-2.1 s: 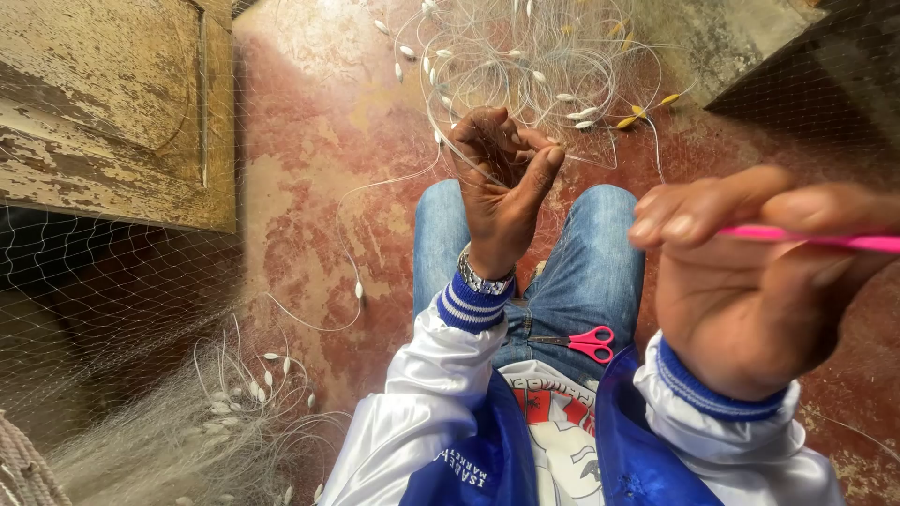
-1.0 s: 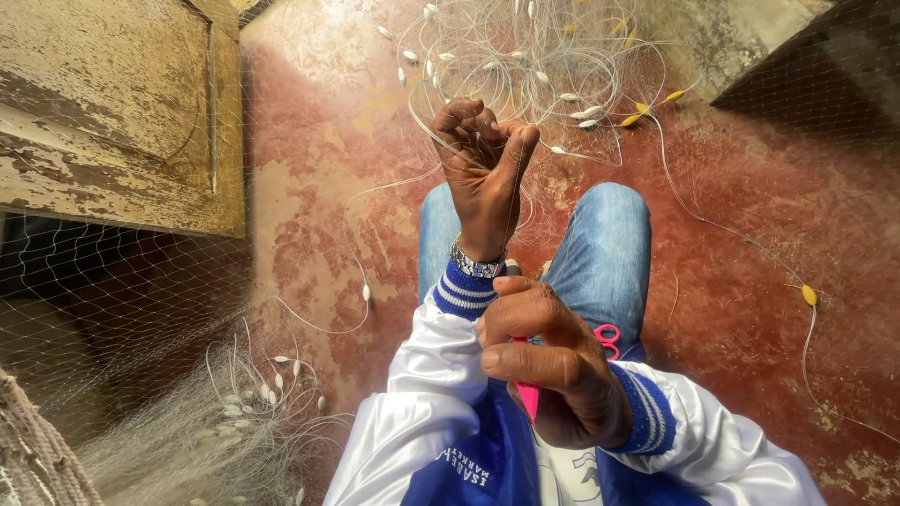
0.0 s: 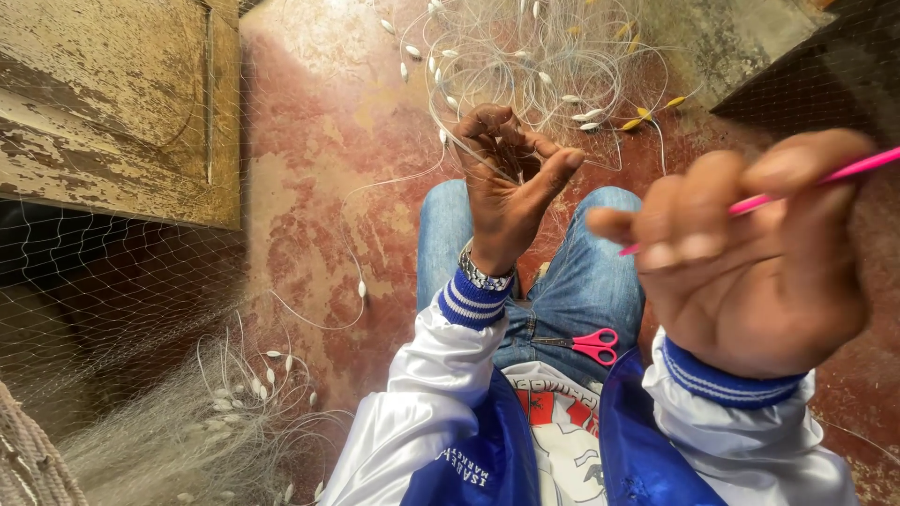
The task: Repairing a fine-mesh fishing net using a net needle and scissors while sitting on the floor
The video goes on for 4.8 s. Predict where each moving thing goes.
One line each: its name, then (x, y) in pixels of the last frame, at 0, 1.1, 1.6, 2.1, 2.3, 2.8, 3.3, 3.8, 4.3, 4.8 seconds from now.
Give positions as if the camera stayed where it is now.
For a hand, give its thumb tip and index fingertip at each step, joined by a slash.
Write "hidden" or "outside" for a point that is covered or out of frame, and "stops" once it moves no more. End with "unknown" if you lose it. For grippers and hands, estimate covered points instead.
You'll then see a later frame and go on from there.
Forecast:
pink net needle: (759, 202) (542, 160) (603, 187) (672, 218) (597, 146) (693, 161) (798, 212) (786, 228) (816, 247) (802, 244)
fine-mesh fishing net with float line: (527, 82) (505, 68) (483, 69) (488, 79) (494, 72) (549, 50) (596, 67) (610, 76) (631, 77) (628, 74)
left hand: (576, 156)/(511, 123) (544, 141)/(527, 124) (538, 148)/(502, 119) (563, 171)/(522, 143) (522, 154)/(514, 127) (402, 100)/(420, 78) (451, 120)/(472, 111) (487, 118)/(502, 119) (565, 156)/(586, 148) (497, 113)/(513, 96)
right hand: (831, 192)/(769, 180) (543, 162)/(535, 138) outside/(868, 203) (684, 235)/(647, 230) (580, 159)/(557, 132) (661, 171)/(644, 166) (754, 216)/(742, 226) (745, 229)/(729, 232) (768, 251)/(753, 251) (758, 249)/(741, 249)

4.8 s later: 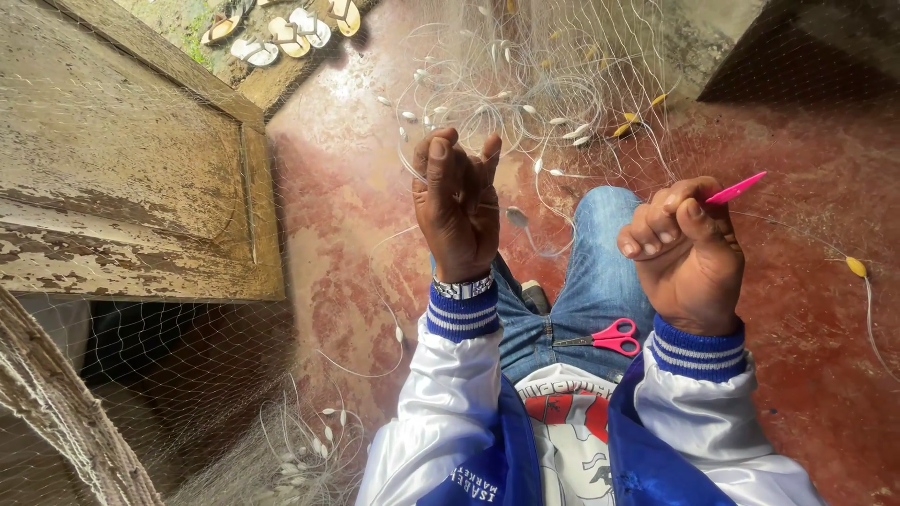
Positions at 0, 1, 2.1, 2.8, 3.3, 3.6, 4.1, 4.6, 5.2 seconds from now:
pink net needle: (723, 195) (585, 119) (446, 310) (486, 121) (544, 156) (545, 157) (525, 146) (486, 202) (459, 255)
fine-mesh fishing net with float line: (534, 96) (487, 98) (441, 120) (437, 121) (462, 116) (473, 112) (447, 120) (440, 120) (419, 120)
left hand: (441, 150)/(451, 134) (455, 167)/(441, 186) (444, 169)/(425, 182) (447, 174)/(421, 183) (434, 162)/(408, 169) (436, 165)/(419, 164) (442, 171)/(432, 178) (459, 183)/(436, 180) (413, 181)/(401, 189)
right hand: (686, 208)/(676, 212) (590, 136)/(588, 120) (440, 326)/(416, 326) (465, 141)/(443, 99) (516, 169)/(527, 184) (518, 172)/(531, 185) (530, 147)/(518, 137) (467, 217)/(454, 198) (472, 280)/(453, 280)

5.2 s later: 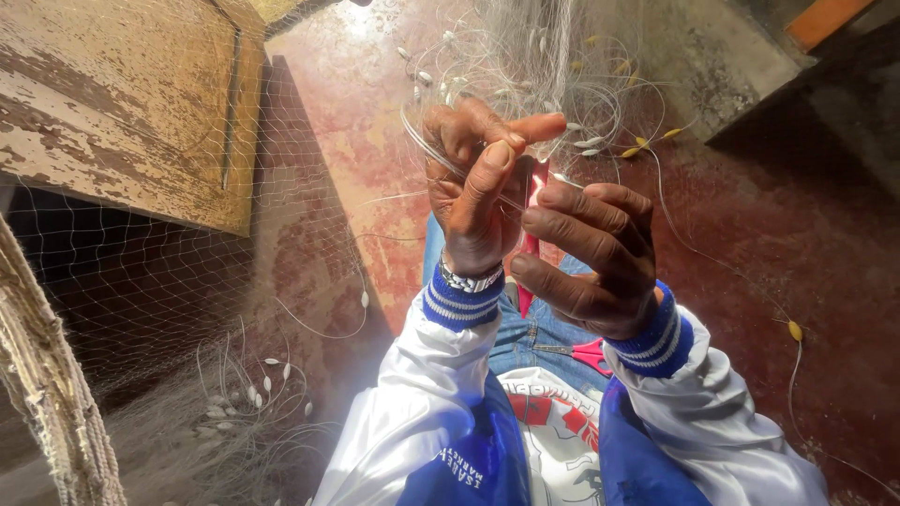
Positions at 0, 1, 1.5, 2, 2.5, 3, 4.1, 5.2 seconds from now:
pink net needle: (530, 239) (616, 251) (590, 259) (523, 291) (520, 302) (526, 316) (673, 160) (822, 152)
fine-mesh fishing net with float line: (534, 77) (563, 83) (562, 81) (568, 94) (571, 96) (567, 94) (564, 86) (557, 87)
left hand: (503, 145)/(485, 151) (552, 124)/(562, 120) (539, 131)/(547, 127) (539, 152)/(553, 141) (545, 162)/(555, 157) (554, 170)/(561, 158) (555, 147)/(562, 161) (565, 150)/(571, 158)
right hand: (536, 269)/(518, 265) (641, 253)/(631, 237) (611, 264)/(603, 253) (527, 328)/(506, 308) (521, 339)/(494, 315) (529, 348)/(505, 325) (662, 170)/(649, 138) (874, 163)/(827, 143)

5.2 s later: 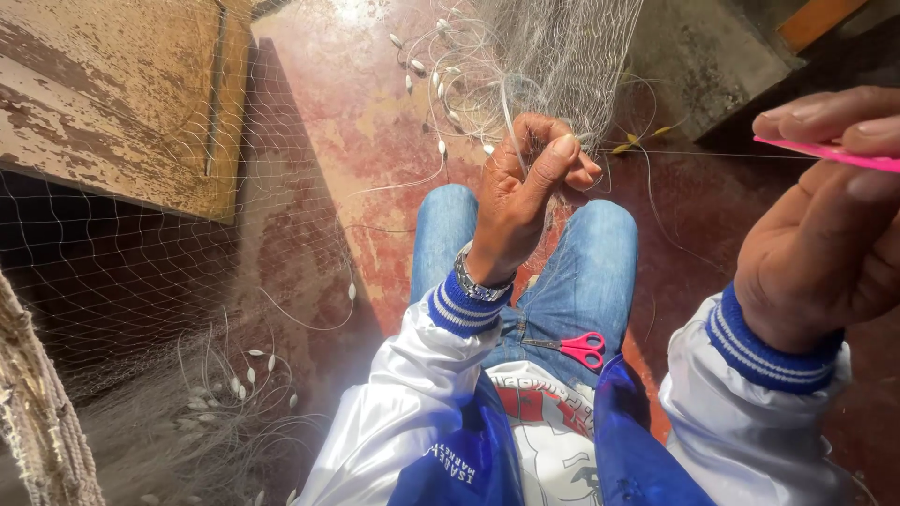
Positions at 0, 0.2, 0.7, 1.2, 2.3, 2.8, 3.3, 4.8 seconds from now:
pink net needle: (832, 153) (828, 203) (653, 293) (647, 304) (575, 209) (684, 243) (858, 296) (628, 279)
fine-mesh fishing net with float line: (560, 77) (550, 73) (541, 88) (564, 90) (532, 105) (499, 108) (516, 113) (526, 103)
left hand: (566, 143)/(571, 152) (565, 152)/(561, 142) (559, 160)/(549, 139) (526, 134)/(545, 121) (512, 171)/(530, 162) (524, 178)/(481, 145) (536, 156)/(506, 154) (515, 169)/(500, 156)
right hand: (887, 167)/(836, 145) (848, 207)/(819, 194) (630, 300)/(647, 259) (629, 293)/(620, 280) (579, 223)/(572, 193) unknown

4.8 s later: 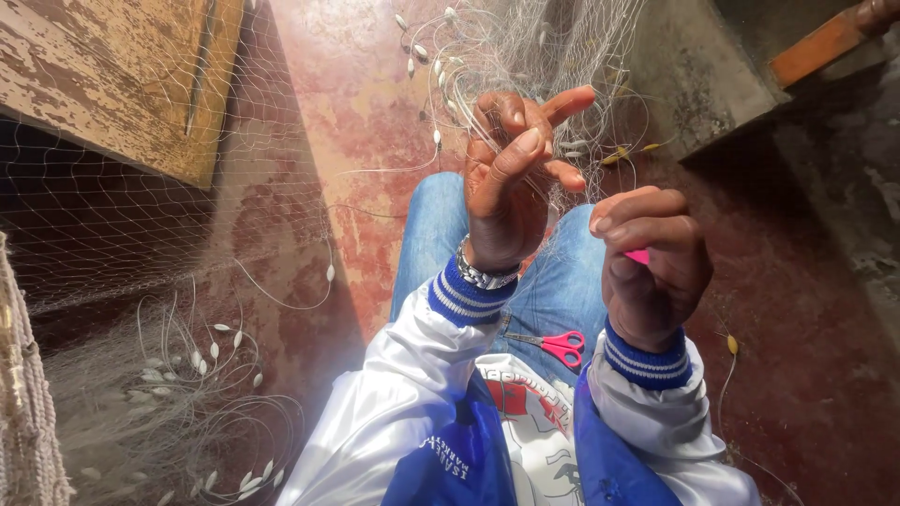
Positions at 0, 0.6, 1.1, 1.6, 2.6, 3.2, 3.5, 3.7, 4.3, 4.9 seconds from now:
pink net needle: (637, 256) (581, 266) (730, 308) (852, 201) (665, 269) (657, 200) (612, 155) (610, 149) (606, 154) (607, 160)
fine-mesh fishing net with float line: (555, 70) (574, 61) (571, 66) (570, 69) (573, 72) (577, 74) (571, 74) (570, 74) (568, 77) (579, 75)
left hand: (535, 137)/(520, 124) (546, 128)/(530, 109) (555, 154)/(542, 135) (557, 160)/(539, 143) (574, 170)/(552, 149) (584, 147)/(567, 147) (564, 136)/(542, 132) (562, 133)/(539, 130) (571, 139)/(546, 130) (591, 145)/(573, 137)
right hand: (623, 260)/(616, 244) (581, 267)/(574, 251) (738, 326)/(737, 305) (786, 195)/(796, 147) (644, 259)/(617, 264) (637, 196)/(630, 165) (641, 158)/(635, 154) (647, 149)/(631, 149) (643, 165)/(628, 147) (606, 161)/(598, 140)

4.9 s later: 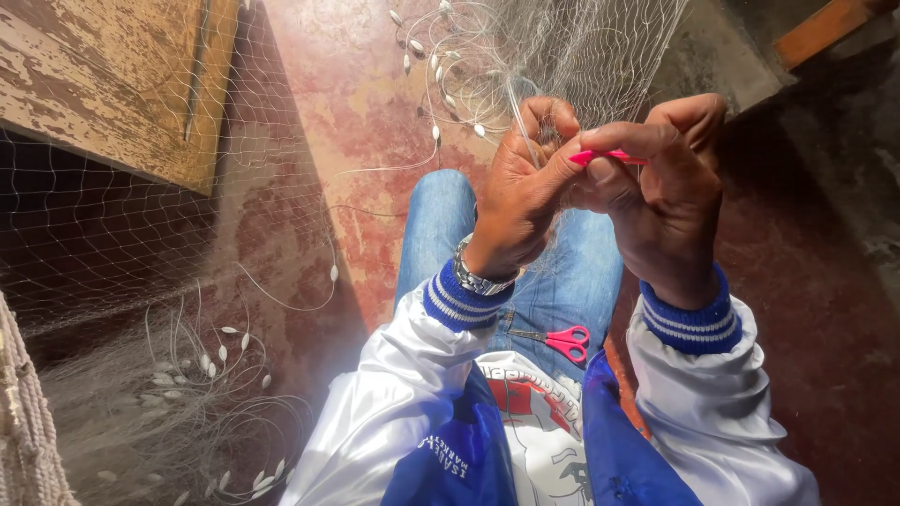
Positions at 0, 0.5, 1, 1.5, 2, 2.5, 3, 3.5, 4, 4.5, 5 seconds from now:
pink net needle: (605, 157) (652, 180) (693, 200) (759, 187) (592, 278) (609, 228) (576, 184) (653, 177) (859, 310) (848, 331) (840, 332)
fine-mesh fishing net with float line: (574, 70) (556, 72) (557, 75) (557, 78) (561, 80) (573, 55) (556, 77) (585, 82) (708, 128) (716, 138) (708, 142)
left hand: (587, 141)/(570, 133) (563, 134)/(544, 125) (563, 140)/(542, 130) (564, 145)/(549, 135) (570, 150)/(552, 139) (457, 107)/(454, 90) (505, 131)/(521, 90) (475, 119)/(488, 107) (601, 130)/(612, 117) (618, 127)/(633, 114) (607, 137)/(622, 128)
right hand: (603, 158)/(594, 136) outside/(848, 213) (666, 200)/(673, 188) (701, 174)/(696, 177) (583, 271)/(570, 278) (584, 215)/(567, 203) (556, 176)/(550, 133) (616, 177)/(608, 182) (849, 297)/(822, 296) (832, 314)/(808, 313) (820, 318)/(802, 314)

